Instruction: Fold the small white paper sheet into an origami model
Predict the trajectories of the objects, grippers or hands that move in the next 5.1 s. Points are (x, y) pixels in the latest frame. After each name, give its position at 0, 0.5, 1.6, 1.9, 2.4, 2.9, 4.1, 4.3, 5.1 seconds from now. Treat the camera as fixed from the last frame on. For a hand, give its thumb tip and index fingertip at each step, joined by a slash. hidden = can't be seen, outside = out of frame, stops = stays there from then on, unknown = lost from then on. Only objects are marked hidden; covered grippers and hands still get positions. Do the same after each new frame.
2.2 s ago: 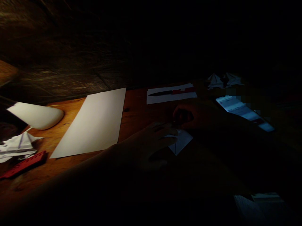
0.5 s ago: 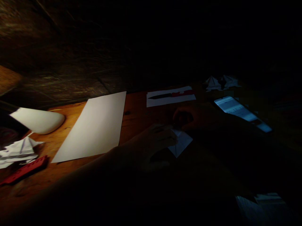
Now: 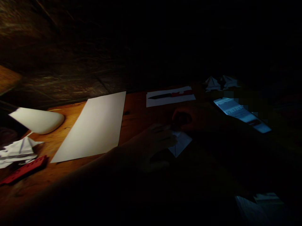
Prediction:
small folded white origami paper: (178, 143) (178, 145) (177, 141) (172, 137) (170, 139) (170, 135) (170, 133) (169, 135) (171, 136)
left hand: (168, 165)/(179, 145) (168, 165)/(178, 144) (163, 155)/(173, 144) (158, 133)/(160, 128) (160, 133)/(161, 128) (158, 131)/(162, 124) (162, 140)/(170, 137) (161, 142)/(170, 138) (160, 142)/(172, 136)
right hand: (177, 130)/(174, 122) (175, 132)/(173, 122) (176, 128)/(174, 122) (172, 126)/(171, 123) (173, 130)/(170, 125) (174, 127)/(173, 126) (171, 123)/(172, 121) (174, 125)/(172, 123) (175, 126)/(173, 127)

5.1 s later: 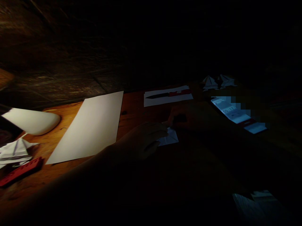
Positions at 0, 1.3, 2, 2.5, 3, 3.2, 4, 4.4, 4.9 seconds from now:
small folded white origami paper: (168, 136) (168, 137) (168, 137) (168, 137) (167, 138) (167, 138) (168, 138) (168, 138) (172, 142)
left hand: (158, 142)/(170, 136) (157, 142)/(170, 137) (157, 143)/(173, 134) (156, 143)/(170, 134) (157, 143)/(170, 135) (157, 143)/(169, 135) (157, 142)/(173, 135) (158, 142)/(172, 135) (163, 154)/(173, 139)
right hand: (172, 126)/(170, 127) (178, 129)/(175, 131) (172, 128)/(170, 128) (175, 128)/(174, 130) (176, 132)/(177, 133) (176, 133)/(177, 134) (180, 131)/(175, 133) (170, 127)/(175, 127) (170, 128)/(174, 126)

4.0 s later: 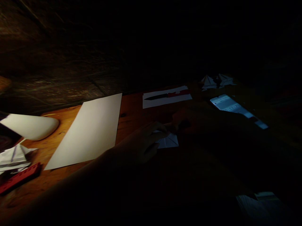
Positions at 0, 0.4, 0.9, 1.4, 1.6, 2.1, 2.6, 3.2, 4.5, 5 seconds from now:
small folded white origami paper: (168, 139) (168, 139) (172, 143) (173, 144) stops
left hand: (157, 144)/(173, 136) (158, 144)/(172, 137) (163, 156)/(174, 140) (165, 157)/(177, 140) (164, 154)/(175, 141) (172, 149)/(173, 142) (173, 149)/(171, 143) (173, 149)/(172, 144) (166, 148)/(173, 142) (163, 148)/(172, 145)
right hand: (180, 132)/(175, 134) (170, 129)/(174, 128) (170, 130)/(174, 127) (172, 130)/(174, 127) (173, 132)/(173, 129) (171, 131)/(170, 127) (169, 131)/(170, 127) (171, 127)/(170, 125) (172, 128)/(170, 125) (171, 132)/(170, 126)

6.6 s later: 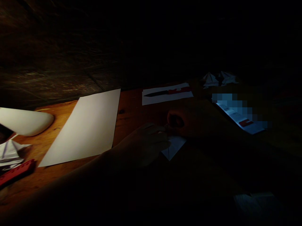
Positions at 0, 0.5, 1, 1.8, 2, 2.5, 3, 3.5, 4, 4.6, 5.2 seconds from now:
left hand: (161, 147)/(171, 147) (158, 147)/(172, 147) (161, 156)/(169, 149) (159, 155)/(173, 144) (159, 154)/(173, 145) (160, 154)/(175, 146) (167, 165)/(174, 151) (170, 167)/(176, 152) (168, 167)/(175, 153) (158, 157)/(178, 152) (161, 158)/(175, 153)
right hand: (167, 132)/(170, 125) (168, 130)/(170, 125) (171, 129)/(167, 130) (173, 125)/(170, 127) (172, 125)/(170, 127) (169, 126)/(170, 129) (167, 126)/(167, 128) stops

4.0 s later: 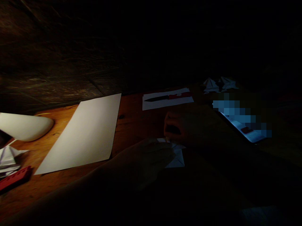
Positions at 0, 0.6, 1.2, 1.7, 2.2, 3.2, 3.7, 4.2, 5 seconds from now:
left hand: (168, 176)/(175, 161) (158, 164)/(179, 160) (161, 166)/(176, 160) (161, 166)/(176, 160) (162, 166)/(175, 160) (161, 166)/(176, 161) (160, 164)/(177, 161) (157, 163)/(179, 161) (163, 165)/(175, 160)
right hand: (164, 133)/(166, 134) (166, 133)/(169, 135) (166, 133)/(170, 134) (166, 133)/(170, 133) (171, 128)/(168, 124) (167, 139)/(164, 127) (171, 133)/(164, 126) (164, 135)/(164, 126) (168, 136)/(164, 126)

